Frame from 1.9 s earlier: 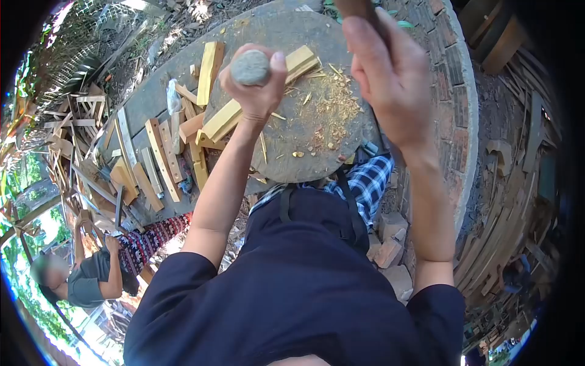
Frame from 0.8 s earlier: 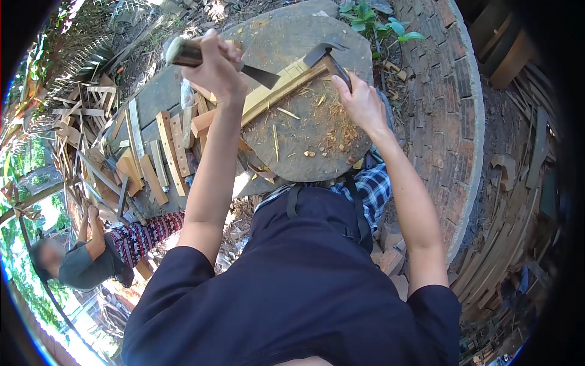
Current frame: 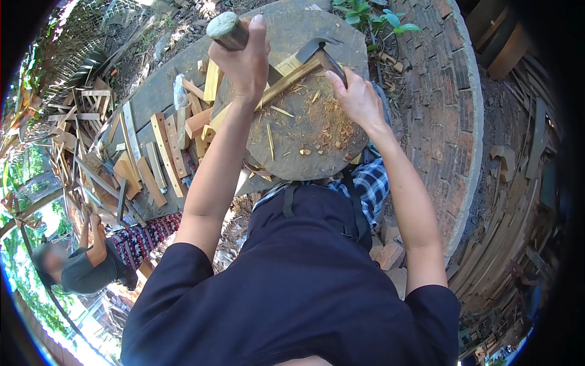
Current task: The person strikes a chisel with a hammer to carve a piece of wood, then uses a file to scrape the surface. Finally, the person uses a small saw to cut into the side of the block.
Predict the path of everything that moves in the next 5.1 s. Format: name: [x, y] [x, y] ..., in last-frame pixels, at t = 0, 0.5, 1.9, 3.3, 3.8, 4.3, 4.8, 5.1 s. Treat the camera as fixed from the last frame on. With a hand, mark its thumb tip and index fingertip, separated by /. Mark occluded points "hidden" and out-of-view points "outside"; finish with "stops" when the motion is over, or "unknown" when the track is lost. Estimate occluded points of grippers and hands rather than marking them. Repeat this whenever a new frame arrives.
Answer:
chisel with wooden handle: [243, 48] [239, 43] [242, 45] [239, 35] [240, 43] [232, 67] [226, 59] [233, 55]
claw hammer: [330, 62] [330, 63] outside [244, 3] [320, 48] [326, 61] stops
left hand: [258, 19]/[256, 31] [260, 20]/[262, 39] [262, 29]/[254, 31] [264, 21]/[256, 24] [257, 20]/[251, 25] [233, 33]/[231, 39] [232, 29]/[228, 36] [254, 41]/[249, 44]
right hand: [329, 73]/[340, 78] [330, 74]/[341, 79] [280, 35]/[305, 20] [258, 39]/[287, 17] [322, 59]/[336, 67] [325, 75]/[340, 78] stops

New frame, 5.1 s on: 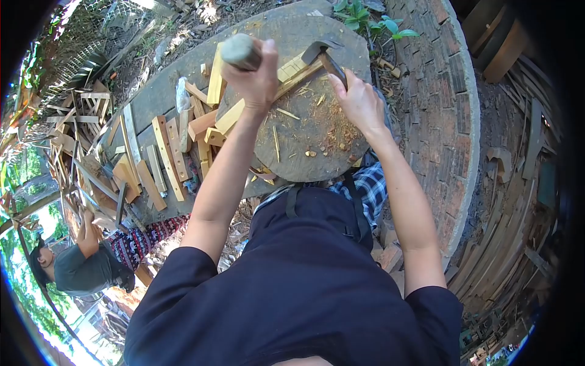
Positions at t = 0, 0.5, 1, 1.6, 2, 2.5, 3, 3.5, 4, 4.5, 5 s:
chisel with wooden handle: [245, 55] [286, 65] [273, 58] [251, 98] [216, 77] [243, 42] [259, 41] [217, 82] [232, 112] [210, 67] [229, 59]
claw hammer: [332, 66] [336, 53] [333, 39] [330, 64] stops
long yellow grooved wood piece: [271, 90] [271, 90] [271, 90] [271, 90] [271, 90] [271, 90] [271, 90] [271, 90] [270, 90] [280, 80] [280, 80]
left hand: [266, 42]/[261, 45] [309, 58]/[293, 55] [293, 52]/[282, 53] [243, 61]/[241, 69] [216, 47]/[214, 55] [263, 28]/[260, 36] [276, 17]/[266, 22] [225, 41]/[227, 48] [260, 101]/[250, 89] [209, 29]/[210, 45] [253, 38]/[248, 48]
right hand: [331, 78]/[345, 83] [335, 70]/[344, 76] [336, 81]/[350, 65] [333, 76]/[344, 79] [333, 76]/[345, 76] [333, 77]/[345, 78] [332, 77]/[343, 79] stops

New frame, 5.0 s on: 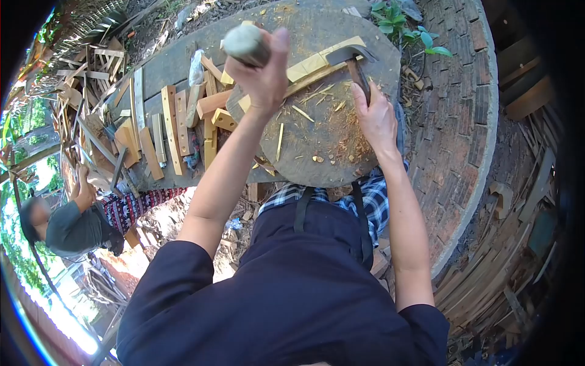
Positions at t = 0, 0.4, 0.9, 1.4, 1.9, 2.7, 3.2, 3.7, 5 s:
chisel with wooden handle: [250, 49] [274, 20] [246, 52] [261, 36] [266, 29] [219, 92] [240, 108] [248, 120] [272, 80]
claw hammer: [356, 72] [357, 71] [358, 71] [357, 72] [371, 70] [348, 102] [355, 108] [361, 105] [356, 105]
long yellow grooved wood piece: [302, 73] [302, 73] [302, 73] [302, 73] [302, 73] [302, 73] [309, 71] [272, 65] [284, 62]
left hand: [282, 31]/[274, 41] [305, 15]/[294, 22] [258, 18]/[254, 30] [288, 21]/[283, 32] [291, 20]/[281, 27] [236, 85]/[228, 83] [262, 108]/[254, 93] [264, 117]/[246, 112] [303, 83]/[271, 51]
right hand: [354, 86]/[365, 90] [357, 83]/[366, 88] [357, 85]/[367, 85] [356, 86]/[366, 87] [364, 76]/[365, 97] [350, 115]/[360, 122] [353, 120]/[363, 126] [359, 118]/[365, 123] [353, 116]/[364, 116]

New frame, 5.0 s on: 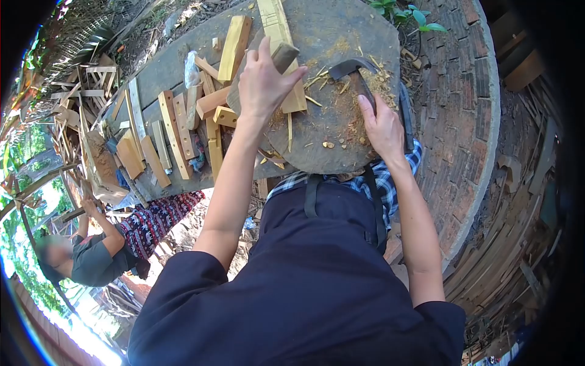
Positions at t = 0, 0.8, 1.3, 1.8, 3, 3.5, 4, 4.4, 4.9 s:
chisel with wooden handle: [272, 70] [232, 91] [192, 107] [275, 70] [264, 34] [263, 44] [258, 40] stops
claw hammer: [361, 86] [350, 48] [301, 135] [375, 92] [363, 76] stops
long yellow grooved wood piece: [282, 50] [243, 79] [200, 91] [284, 55] [305, 51] stops
left hand: [304, 69]/[267, 40] [254, 97]/[238, 86] [215, 104]/[201, 102] [294, 76]/[269, 53] [258, 6]/[267, 13] [267, 24]/[273, 28] [272, 26]/[276, 30] [276, 25]/[279, 28] [272, 28]/[277, 30]
right hand: [360, 97]/[370, 97] [351, 63]/[358, 63] [310, 147]/[320, 142] [378, 114]/[382, 110] [363, 91]/[372, 87] stops

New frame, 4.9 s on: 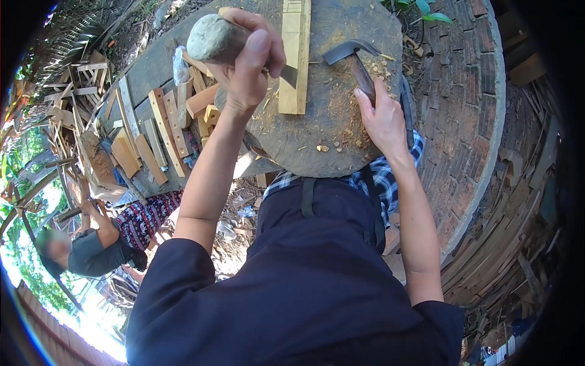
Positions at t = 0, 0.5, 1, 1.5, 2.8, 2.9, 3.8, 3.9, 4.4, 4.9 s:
chisel with wooden handle: [238, 48] [241, 57] [235, 57] [234, 55] [252, 52] [258, 49] [255, 48] [255, 61] [235, 100] [269, 120]
claw hammer: [360, 72] [362, 73] [361, 73] [361, 73] [301, 42] [282, 9] [238, 28] [277, 70] [327, 10] [321, 40]
long yellow grooved wood piece: [295, 48] [295, 48] [295, 48] [295, 48] [295, 48] [295, 48] [295, 48] [295, 48] [295, 48] [293, 36]
left hand: [248, 36]/[257, 35] [277, 40]/[279, 40] [261, 42]/[267, 36] [267, 45]/[265, 41] [286, 40]/[277, 46] [299, 45]/[288, 52] [291, 46]/[281, 38] [292, 50]/[281, 36] [209, 71]/[226, 80] [303, 113]/[277, 77]
right hand: [359, 92]/[371, 84] [358, 91]/[371, 84] [359, 92]/[373, 84] [359, 90]/[372, 82] [330, 87]/[351, 66] [323, 92]/[371, 64] [306, 152]/[351, 78] [307, 110]/[337, 67] [340, 31]/[355, 42] [326, 55]/[341, 58]

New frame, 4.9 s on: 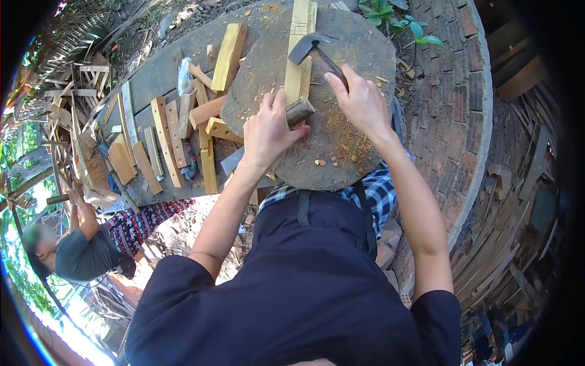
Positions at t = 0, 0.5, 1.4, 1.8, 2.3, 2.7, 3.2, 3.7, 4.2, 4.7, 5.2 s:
chisel with wooden handle: [272, 134] [210, 68] [239, 53] [239, 52] [234, 52] [240, 42] [249, 46] [256, 44] [237, 38] [229, 58] [219, 70]
claw hammer: [324, 62] [329, 54] [331, 53] [330, 53] [330, 55] [394, 26] [275, 37] [389, 38] [322, 50] [325, 51] [327, 53]
left hand: [304, 129]/[281, 94] [192, 24]/[213, 43] [208, 25]/[235, 21] [203, 29]/[229, 24] [255, 18]/[246, 35] [254, 24]/[249, 37] [276, 30]/[254, 31] [286, 30]/[262, 31] [257, 21]/[255, 33] [225, 20]/[220, 31] [211, 31]/[210, 51]
right hand: [329, 76]/[341, 79] [333, 67]/[342, 70] [333, 67]/[343, 72] [333, 67]/[344, 74] [333, 68]/[345, 75] [353, 11]/[356, 28] [301, 57]/[325, 25] [312, 57]/[332, 30] [327, 64]/[340, 68] stops

